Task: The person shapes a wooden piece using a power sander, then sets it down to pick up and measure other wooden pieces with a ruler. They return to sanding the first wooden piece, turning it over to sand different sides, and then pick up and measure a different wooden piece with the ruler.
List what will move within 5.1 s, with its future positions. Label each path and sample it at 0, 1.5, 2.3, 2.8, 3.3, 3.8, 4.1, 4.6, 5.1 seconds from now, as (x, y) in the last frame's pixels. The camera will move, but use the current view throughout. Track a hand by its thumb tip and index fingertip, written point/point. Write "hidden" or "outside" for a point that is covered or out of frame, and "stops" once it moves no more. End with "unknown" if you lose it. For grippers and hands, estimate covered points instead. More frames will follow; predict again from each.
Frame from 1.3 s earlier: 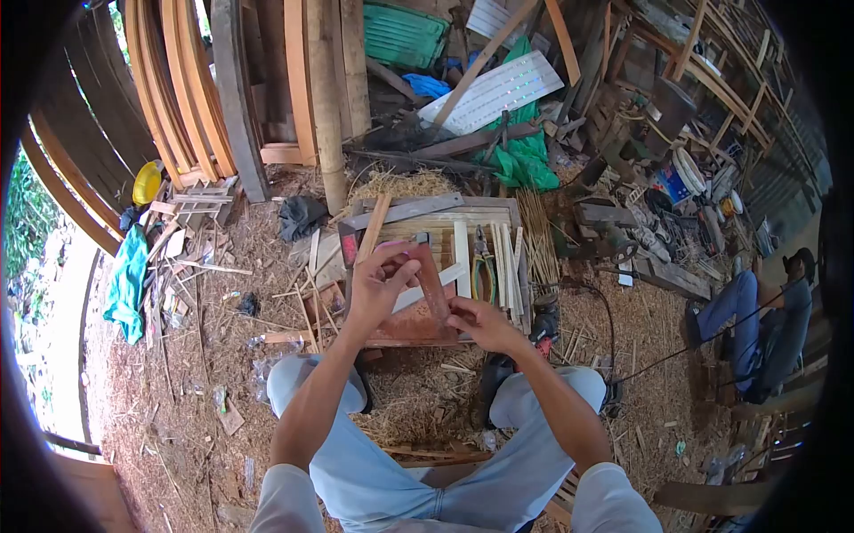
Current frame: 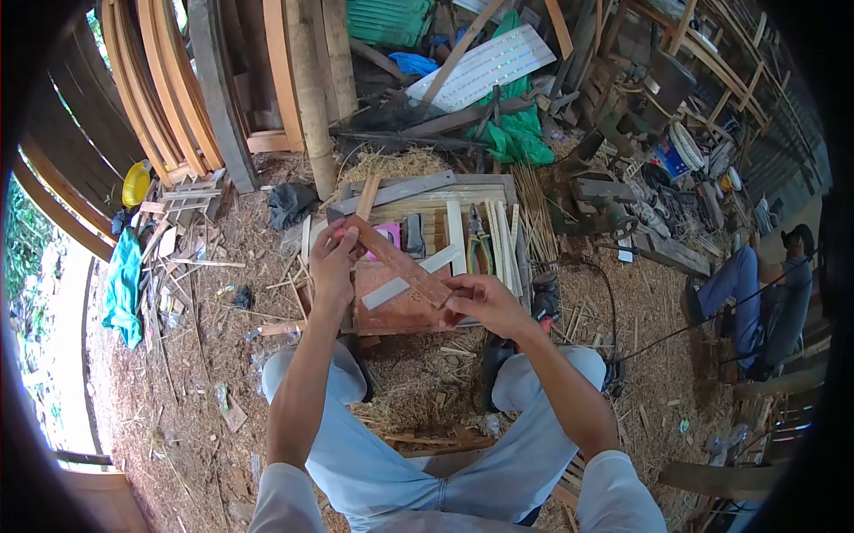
reddish-brown wooden slat: (399, 261) (486, 218) (421, 275) (414, 295) (414, 295) (414, 295) (414, 295) (414, 295) (421, 300)
pale wooden strip: (404, 281) (407, 268) (386, 246) (413, 235) (516, 222) (490, 227) (468, 216) (465, 191) (453, 209)
pale wooden strip: (456, 237) (456, 237) (456, 237) (456, 237) (446, 247) (438, 226) (452, 235) (455, 233) hidden
left hand: (352, 224)/(346, 215) (398, 265)/(399, 265) (382, 227)/(407, 238) (419, 224)/(419, 223) (467, 225)/(436, 211) (445, 204)/(440, 201) (452, 184)/(456, 186) (474, 198)/(468, 192) (420, 273)/(431, 254)
right hand: (450, 297)/(437, 286) (488, 257)/(486, 256) (434, 286)/(441, 295) (454, 270)/(447, 278) (521, 256)/(524, 251) (498, 260)/(499, 250) (483, 257)/(484, 246) (474, 222)/(477, 212) (496, 243)/(502, 242)

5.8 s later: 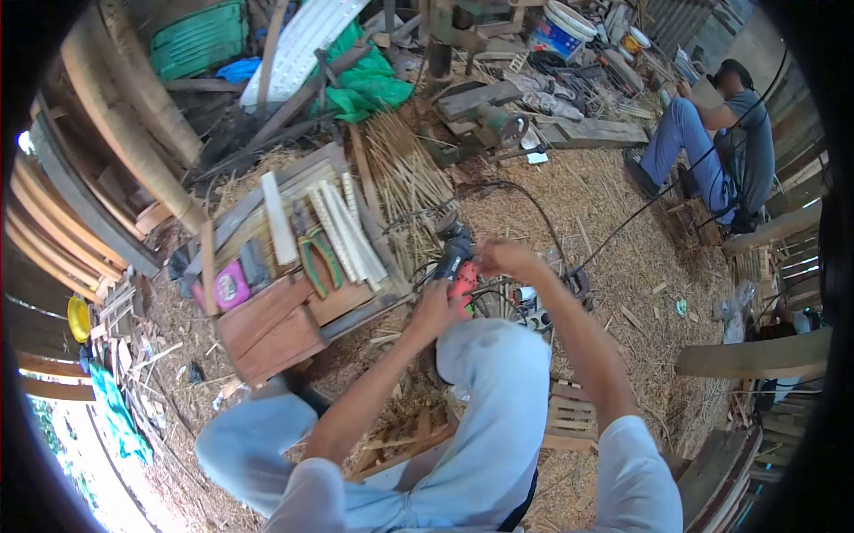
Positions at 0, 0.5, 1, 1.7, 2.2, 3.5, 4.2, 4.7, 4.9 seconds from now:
pale wooden strip: (278, 217) (278, 217) (278, 217) (278, 217) (278, 217) (276, 214) (219, 298) (239, 300) (242, 297)
black angle grinder sander: (452, 253) (452, 256) (507, 185) (378, 257) (376, 250) (357, 271) (366, 278) (352, 317) (352, 318)
left hand: (461, 299)/(456, 283) (456, 291)/(434, 276) (507, 263)/(471, 198) (385, 364)/(362, 287) (406, 349)/(367, 288) (260, 245)/(271, 227) (239, 293)/(225, 261) (251, 303)/(243, 276) (255, 298)/(246, 273)
right hand: (478, 239)/(473, 250) (456, 252)/(451, 263) (498, 177)/(482, 186) (355, 236)/(365, 232) (356, 239)/(369, 235) (334, 241)/(345, 241) (347, 275)/(355, 264) (330, 310)/(337, 306) (328, 309)/(338, 314)

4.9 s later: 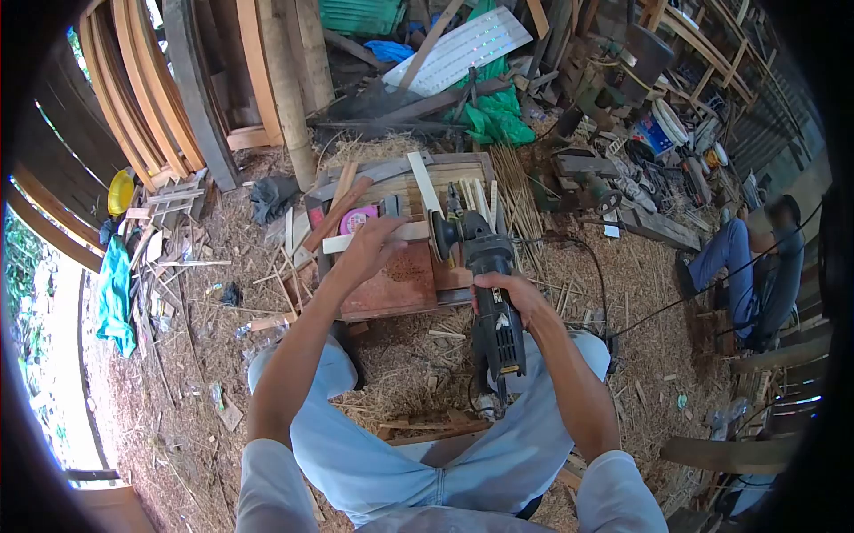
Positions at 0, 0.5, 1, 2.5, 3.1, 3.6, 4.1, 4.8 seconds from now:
pale wooden strip: (376, 237) (366, 233) (366, 234) (382, 232) (378, 268) (378, 258) stops
black angle grinder sander: (492, 286) (494, 287) (496, 286) (512, 276) (507, 303) (499, 298) stops
left hand: (402, 241)/(405, 217) (400, 233)/(401, 212) (400, 234)/(401, 211) (393, 226)/(399, 215) (408, 267)/(415, 241) (399, 261)/(405, 246) stops
right hand: (479, 272)/(476, 281) (484, 277)/(476, 283) (484, 276)/(476, 285) (498, 272)/(500, 265) (496, 289)/(490, 300) (486, 284)/(479, 298) (484, 279)/(477, 292) (485, 280)/(478, 289)

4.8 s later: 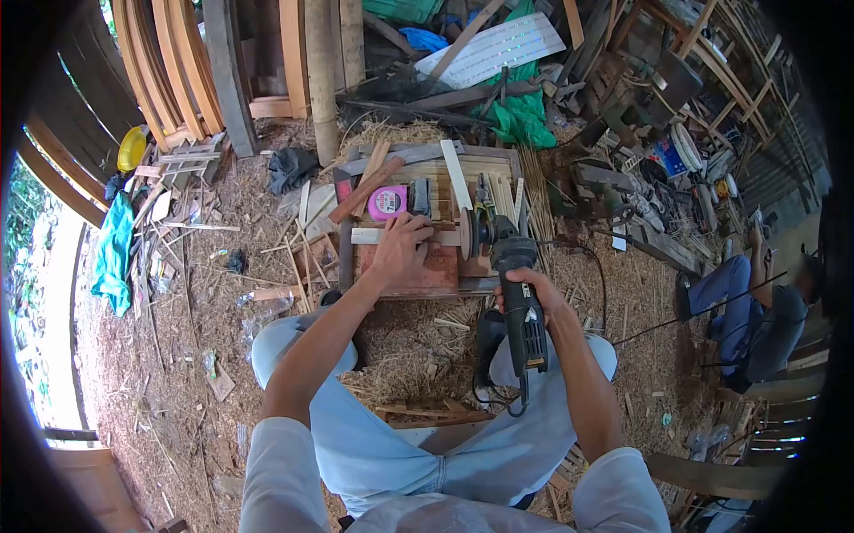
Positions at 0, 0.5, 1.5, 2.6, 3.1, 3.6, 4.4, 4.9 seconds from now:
pale wooden strip: (406, 237) (405, 238) (406, 240) (433, 224) (415, 238) (418, 235) (408, 241) (409, 241)
black angle grinder sander: (518, 285) (516, 283) (519, 285) (547, 268) (544, 273) (536, 277) (520, 286) (518, 283)
left hand: (425, 243)/(432, 230) (424, 244)/(432, 231) (429, 245)/(431, 232) (442, 237)/(449, 204) (397, 255)/(378, 190) (429, 245)/(435, 223) stops
right hand: (510, 270)/(500, 278) (510, 268)/(501, 277) (510, 270)/(502, 276) (547, 247)/(527, 260) (543, 252)/(527, 260) (531, 259)/(519, 270) (512, 272)/(505, 281) (512, 272)/(505, 279)

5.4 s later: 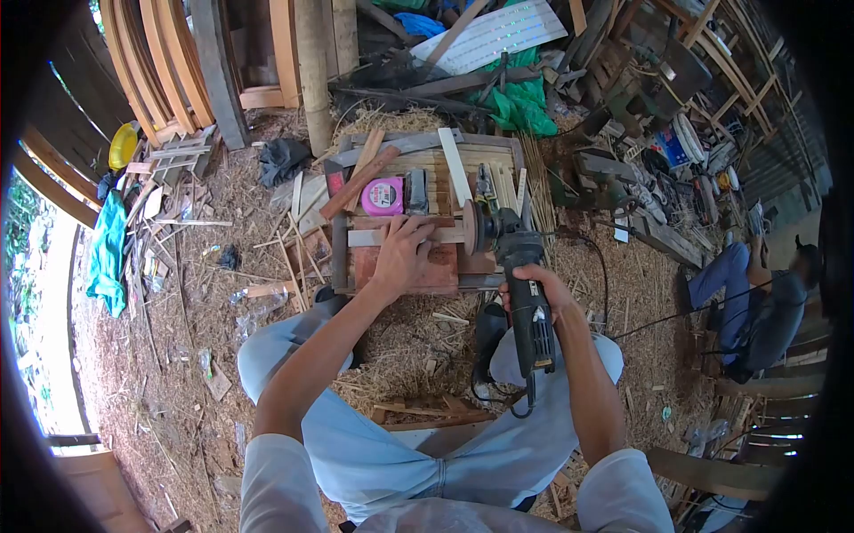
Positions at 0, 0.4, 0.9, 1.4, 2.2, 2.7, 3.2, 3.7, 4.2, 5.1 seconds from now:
pale wooden strip: (406, 237) (396, 219) (368, 182) (382, 178) stops
pale wooden strip: (455, 167) (455, 167) (455, 167) (451, 190) (407, 235) (405, 234) (406, 234) (407, 232) (413, 252) (406, 239)
black angle grinder sander: (524, 282) (545, 273) (556, 262) (560, 270) (524, 287) (522, 286) (520, 287) (537, 276) (548, 274) (526, 290)
left hand: (428, 241)/(432, 224) (422, 224)/(422, 205) (438, 172)/(452, 161) (436, 201)/(454, 182) (425, 240)/(431, 220) (423, 243)/(430, 221) (422, 241)/(429, 221) (424, 242)/(429, 218) (387, 252)/(373, 195) (426, 244)/(428, 226)
right hand: (516, 268)/(506, 279) (542, 254)/(529, 261) (557, 236)/(536, 248) (561, 249)/(542, 259) (516, 269)/(506, 282) (513, 269)/(504, 275) (511, 269)/(503, 277) (534, 255)/(518, 267) (543, 252)/(528, 262) (517, 274)/(508, 287)

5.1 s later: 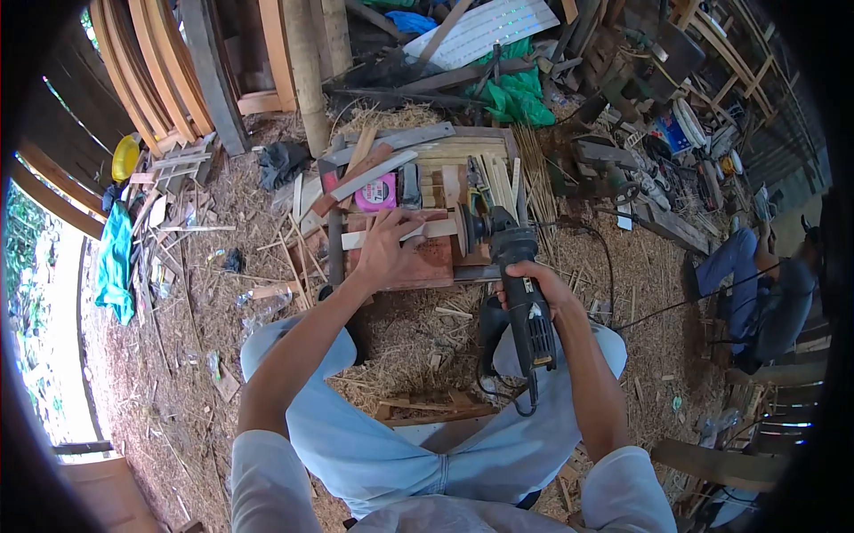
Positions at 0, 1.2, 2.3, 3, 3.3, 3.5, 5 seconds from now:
pale wooden strip: (399, 233) (399, 235) (406, 225) (442, 203) (395, 229) stops
black angle grinder sander: (520, 280) (519, 274) (538, 257) (563, 243) (545, 265) (529, 277) (515, 278)
left hand: (419, 238)/(421, 220) (420, 239)/(421, 225) (421, 230)/(423, 211) (423, 201)/(428, 185) (423, 233)/(427, 200) (422, 238)/(433, 216) (423, 231)/(425, 213)
right hand: (510, 264)/(503, 278) (508, 259)/(500, 268) (532, 238)/(519, 249) (566, 223)/(544, 231) (541, 247)/(525, 258) (521, 263)/(509, 270) (505, 262)/(497, 278)

